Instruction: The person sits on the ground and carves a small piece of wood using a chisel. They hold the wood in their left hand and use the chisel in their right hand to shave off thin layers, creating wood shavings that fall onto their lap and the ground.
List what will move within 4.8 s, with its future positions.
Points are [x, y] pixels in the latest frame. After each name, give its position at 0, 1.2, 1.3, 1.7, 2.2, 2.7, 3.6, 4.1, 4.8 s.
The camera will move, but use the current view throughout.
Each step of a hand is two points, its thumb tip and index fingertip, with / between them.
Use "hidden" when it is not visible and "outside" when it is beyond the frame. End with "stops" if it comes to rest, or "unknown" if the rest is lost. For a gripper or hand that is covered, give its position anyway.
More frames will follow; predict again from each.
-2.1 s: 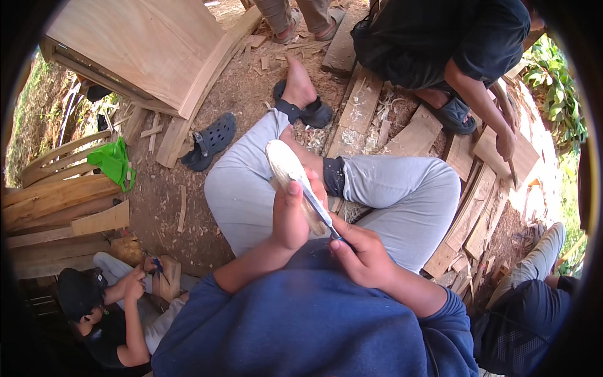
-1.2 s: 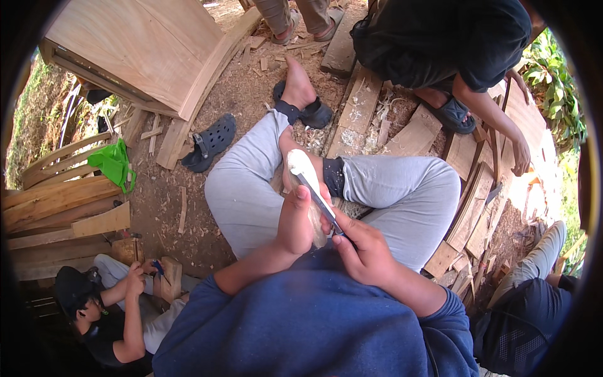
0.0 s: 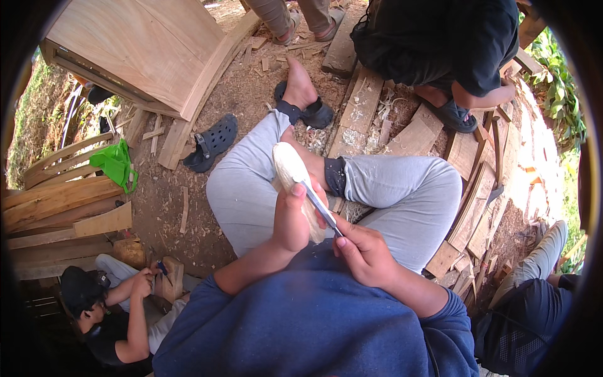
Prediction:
pale carved wood stick: [298, 185] [300, 188] [300, 188] [300, 188] [300, 188] [303, 185] [312, 152] [313, 156] [317, 156]
blue-handled chisel: [333, 224] [336, 228] [337, 228] [337, 230] [338, 230] [343, 224] [335, 211] [339, 215] [343, 214]
left hand: [294, 183]/[316, 188] [298, 186]/[320, 193] [297, 186]/[319, 193] [296, 188]/[319, 194] [297, 188]/[319, 194] [301, 178]/[315, 159] [318, 155]/[316, 118] [323, 167]/[313, 122] [326, 170]/[327, 132]
right hand: [341, 238]/[326, 212] [344, 240]/[329, 214] [344, 241]/[329, 214] [344, 242]/[330, 216] [341, 244]/[330, 217] [345, 240]/[334, 215] [338, 221]/[322, 241] [339, 226]/[325, 244] [341, 230]/[326, 246]

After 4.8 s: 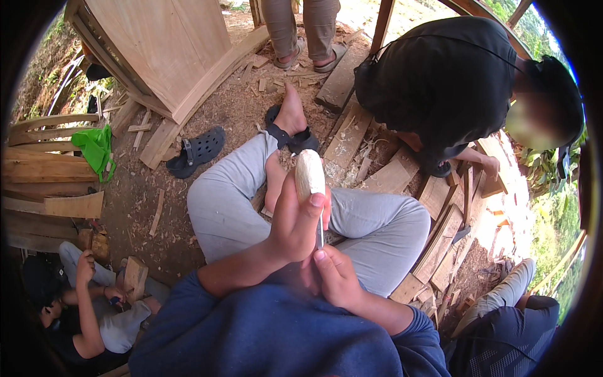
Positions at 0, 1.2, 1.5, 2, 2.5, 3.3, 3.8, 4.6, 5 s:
pale carved wood stick: [310, 182] [314, 188] [312, 186] [315, 188] [315, 187] [318, 191] [314, 190] stops
left hand: [318, 196]/[320, 162] [327, 204]/[322, 164] [324, 203]/[317, 159] [324, 204]/[324, 167] [324, 202]/[323, 169] [324, 206]/[324, 175] [324, 200]/[320, 166] [327, 203]/[323, 162] [329, 201]/[323, 162]
right hand: [318, 252]/[302, 266] [319, 254]/[310, 271] [318, 255]/[310, 271] [319, 253]/[313, 271] [321, 252]/[314, 268] [321, 253]/[315, 270] [320, 252]/[314, 268] stops

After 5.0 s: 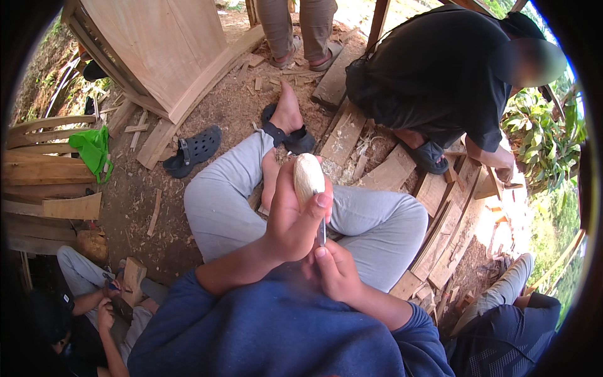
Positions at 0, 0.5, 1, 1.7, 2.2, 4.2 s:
left hand: [324, 197]/[317, 157] [323, 196]/[320, 154] [326, 199]/[323, 172] [325, 201]/[321, 166] [321, 195]/[310, 148] [330, 198]/[320, 155]

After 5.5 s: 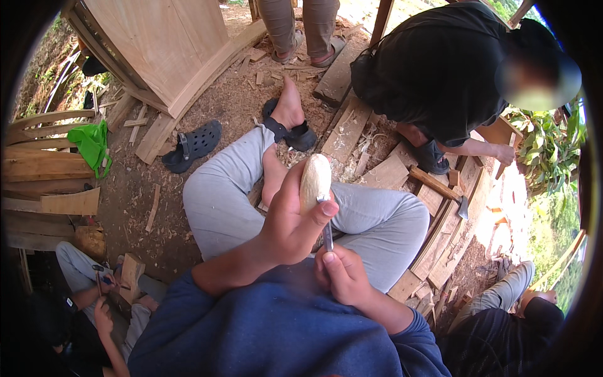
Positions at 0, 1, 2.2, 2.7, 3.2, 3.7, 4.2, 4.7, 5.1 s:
pale carved wood stick: [315, 185] [313, 187] [302, 189] [277, 179] [275, 183] [262, 174] [276, 187] [296, 184] [299, 196]
blue-handled chisel: [328, 239] [322, 237] [309, 226] [308, 221] [305, 221] [330, 200] [355, 198] stops
left hand: [333, 206]/[321, 155] [330, 202]/[321, 158] [317, 182]/[305, 142] [285, 158]/[270, 121] [284, 164]/[270, 128] [268, 160]/[260, 137] [287, 176]/[282, 156] [310, 175]/[305, 152] [314, 189]/[309, 162]
right hand: [329, 252]/[319, 269] [324, 249]/[317, 266] [313, 241]/[308, 256] [312, 240]/[306, 257] [311, 236]/[305, 253] [333, 211]/[327, 227] [355, 197]/[348, 210] stops

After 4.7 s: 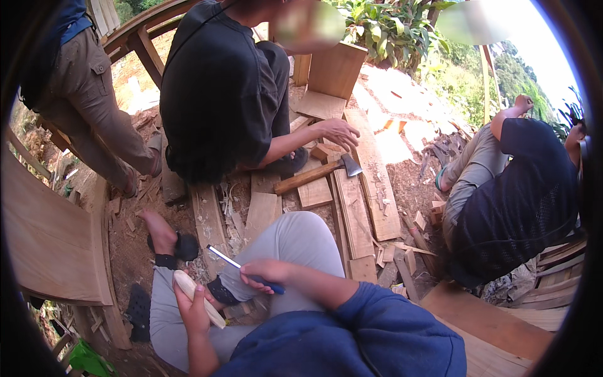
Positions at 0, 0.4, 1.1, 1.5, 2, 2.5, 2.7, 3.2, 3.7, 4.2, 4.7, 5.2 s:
pale carved wood stick: [199, 298] [206, 306] [194, 328] [201, 338] [225, 348] [212, 344] [197, 326] [163, 321] [158, 312] [155, 310] [163, 312] [162, 313]
blue-handled chisel: [243, 270] [246, 267] [237, 296] [232, 295] [216, 297] [227, 295] [232, 294] [219, 333] [220, 340] [215, 341] [219, 338] [220, 341]
left hand: [199, 285]/[184, 271] [207, 295]/[190, 278] [177, 316]/[181, 295] [180, 322]/[196, 312] [225, 343]/[226, 320] [176, 349]/[212, 321] [172, 351]/[202, 315] [155, 326]/[160, 300] [170, 323]/[154, 292] [178, 320]/[151, 294] [177, 320]/[158, 295] [177, 323]/[156, 293]
right hand: [241, 269]/[247, 281] [244, 268]/[249, 280] [245, 299]/[246, 305] [240, 303]/[242, 305] [220, 316]/[220, 307] [225, 303]/[226, 304] [230, 294]/[227, 299] [228, 342]/[230, 350] [227, 347]/[232, 356] stops

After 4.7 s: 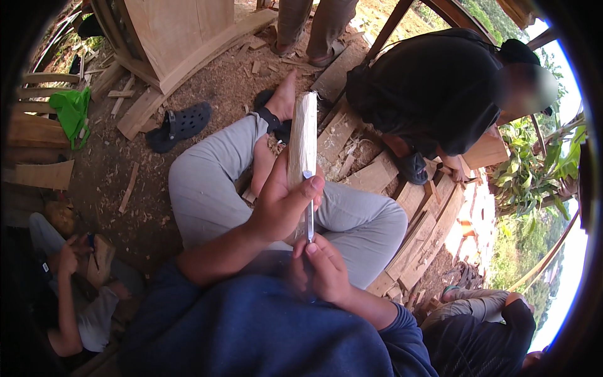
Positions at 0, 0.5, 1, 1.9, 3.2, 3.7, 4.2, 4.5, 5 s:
pale carved wood stick: [302, 158] [303, 159] [300, 157] [306, 158] [315, 163] [319, 167] [329, 173] [323, 164] [331, 173]
blue-handled chisel: [310, 229] [310, 232] [308, 235] [309, 233] [317, 234] [318, 234] [321, 236] stops
left hand: [320, 180]/[312, 142] [323, 183]/[314, 139] [321, 189]/[309, 136] [322, 179]/[309, 136] [326, 190]/[316, 148] [329, 189]/[318, 152] [329, 199]/[325, 159] [331, 195]/[327, 153] [336, 206]/[320, 154]
right hand: [311, 245]/[295, 255] [311, 247]/[294, 258] [309, 250]/[293, 260] [311, 248]/[295, 257] [315, 245]/[299, 255] [316, 246]/[301, 255] [319, 247]/[304, 255] stops

